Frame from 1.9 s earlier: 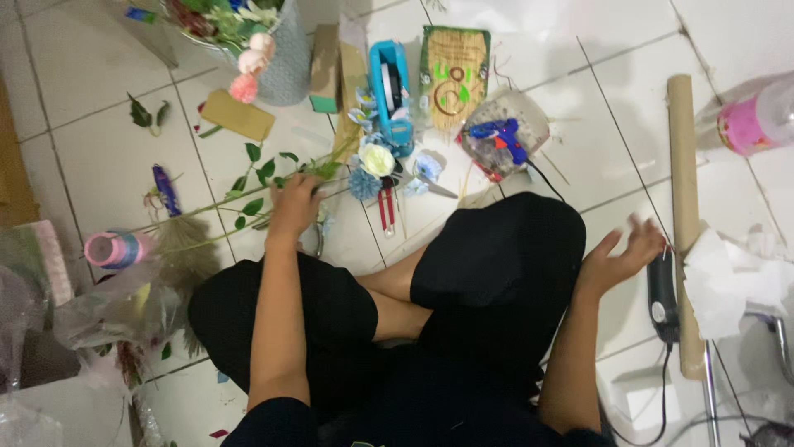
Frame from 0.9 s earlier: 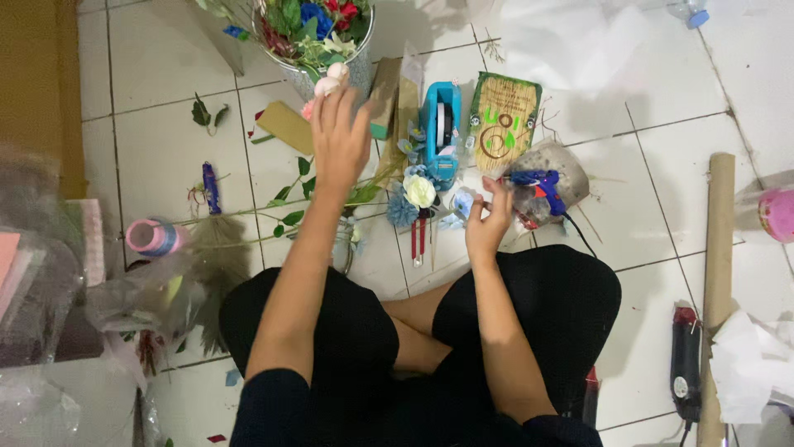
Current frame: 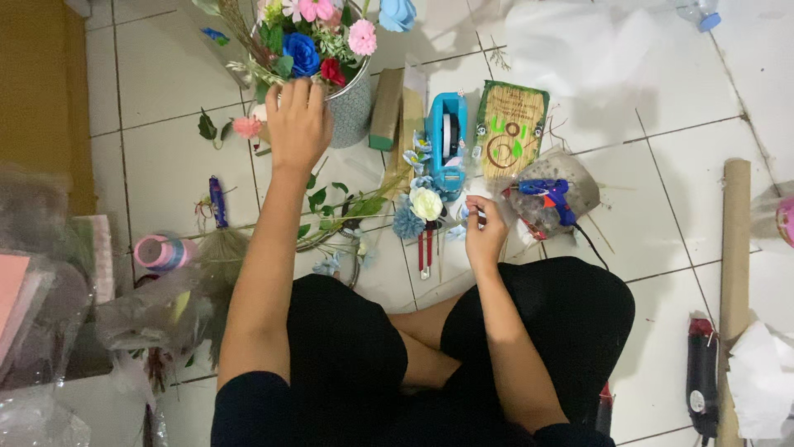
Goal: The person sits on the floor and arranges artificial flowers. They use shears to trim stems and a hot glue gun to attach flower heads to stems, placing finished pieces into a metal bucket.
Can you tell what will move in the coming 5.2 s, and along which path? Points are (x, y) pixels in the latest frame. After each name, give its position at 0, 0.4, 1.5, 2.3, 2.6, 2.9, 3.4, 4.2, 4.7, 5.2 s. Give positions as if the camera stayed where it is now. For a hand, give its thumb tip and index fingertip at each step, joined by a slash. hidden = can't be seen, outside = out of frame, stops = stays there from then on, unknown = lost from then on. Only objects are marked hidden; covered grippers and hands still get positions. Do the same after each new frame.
black heat gun with red nozzle: (603, 412) (603, 412) (598, 427) (723, 328) (596, 286) (581, 259) (601, 267) (606, 231) (566, 218) (567, 221)
cream white rose: (426, 204) (426, 204) (426, 204) (426, 204) (426, 204) (426, 204) (426, 204) (426, 204) (426, 204) (434, 175)
small white blossom sprig: (325, 83) (320, 89) (415, 240) hidden hidden hidden hidden hidden hidden (459, 205)
left hand: (324, 107)/(319, 90) (321, 98)/(316, 83) (395, 228)/(390, 209) (547, 319)/(550, 281) (553, 276)/(549, 259) (541, 240)/(551, 231) (577, 244)/(563, 207) (409, 233)/(404, 211) (380, 216)/(384, 198) (393, 208)/(399, 202)
right hand: (473, 207)/(470, 199) (472, 207)/(470, 200) (578, 393)/(602, 368) (587, 287)/(670, 217) (575, 327)/(602, 314) (588, 332)/(583, 293) (652, 260)/(624, 230) (662, 230)/(671, 223) (635, 235)/(600, 213) (628, 229)/(591, 212)

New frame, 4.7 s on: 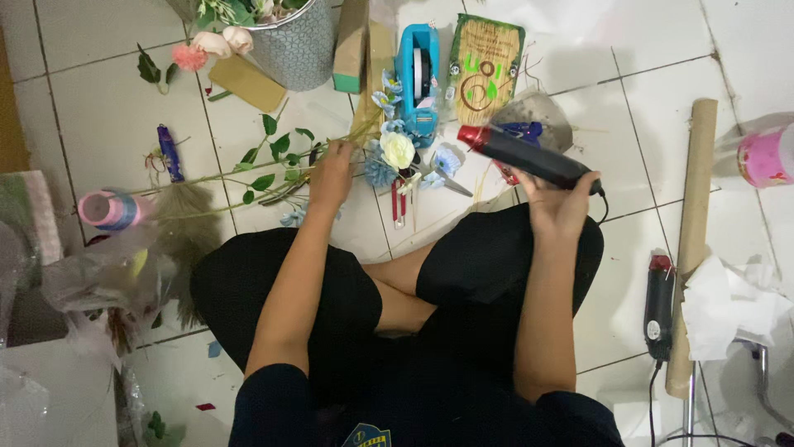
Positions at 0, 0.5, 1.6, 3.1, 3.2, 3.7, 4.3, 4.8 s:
cream white rose: (397, 150) (400, 121) (301, 116) stops
small white blossom sprig: hidden (426, 152) (328, 129) stops
light blue flower bunch: (381, 170) (381, 170) (381, 170) (381, 170) (381, 170) (381, 170) (381, 170) (413, 170)
left hand: (347, 169)/(350, 150) (360, 159)/(365, 152) (351, 172)/(358, 156) (372, 202)/(363, 189) (369, 195)/(363, 196) (137, 111)/(140, 107) (360, 181)/(361, 170) (418, 188)/(425, 181)
right hand: (598, 178)/(565, 159) (590, 171)/(556, 157) (578, 167)/(563, 158) (583, 167)/(571, 161) (583, 167)/(571, 159) (576, 164)/(569, 162) (584, 173)/(579, 166) (580, 173)/(578, 168)

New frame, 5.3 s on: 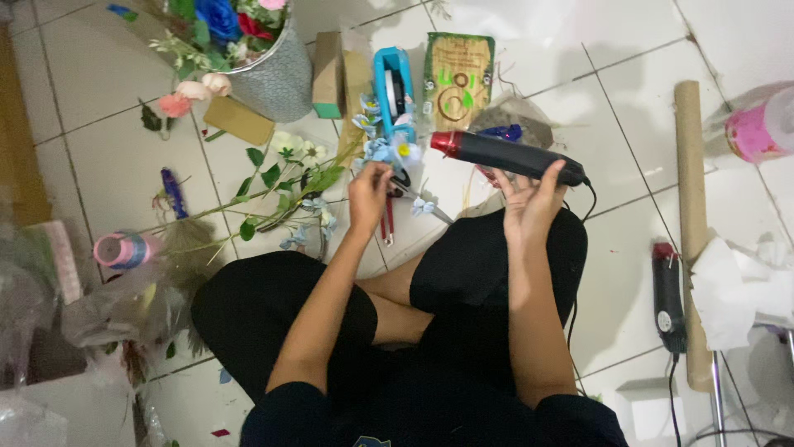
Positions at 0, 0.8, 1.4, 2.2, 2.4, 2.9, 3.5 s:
black heat gun with red nozzle: (509, 156) (477, 186) (471, 180) stops
light blue flower bunch: (396, 153) (384, 182) stops
left hand: (391, 174)/(389, 170) (358, 189)/(357, 185) stops
right hand: (559, 163)/(550, 158) (518, 188)/(527, 177) (508, 180)/(512, 171) (498, 180)/(505, 170) stops

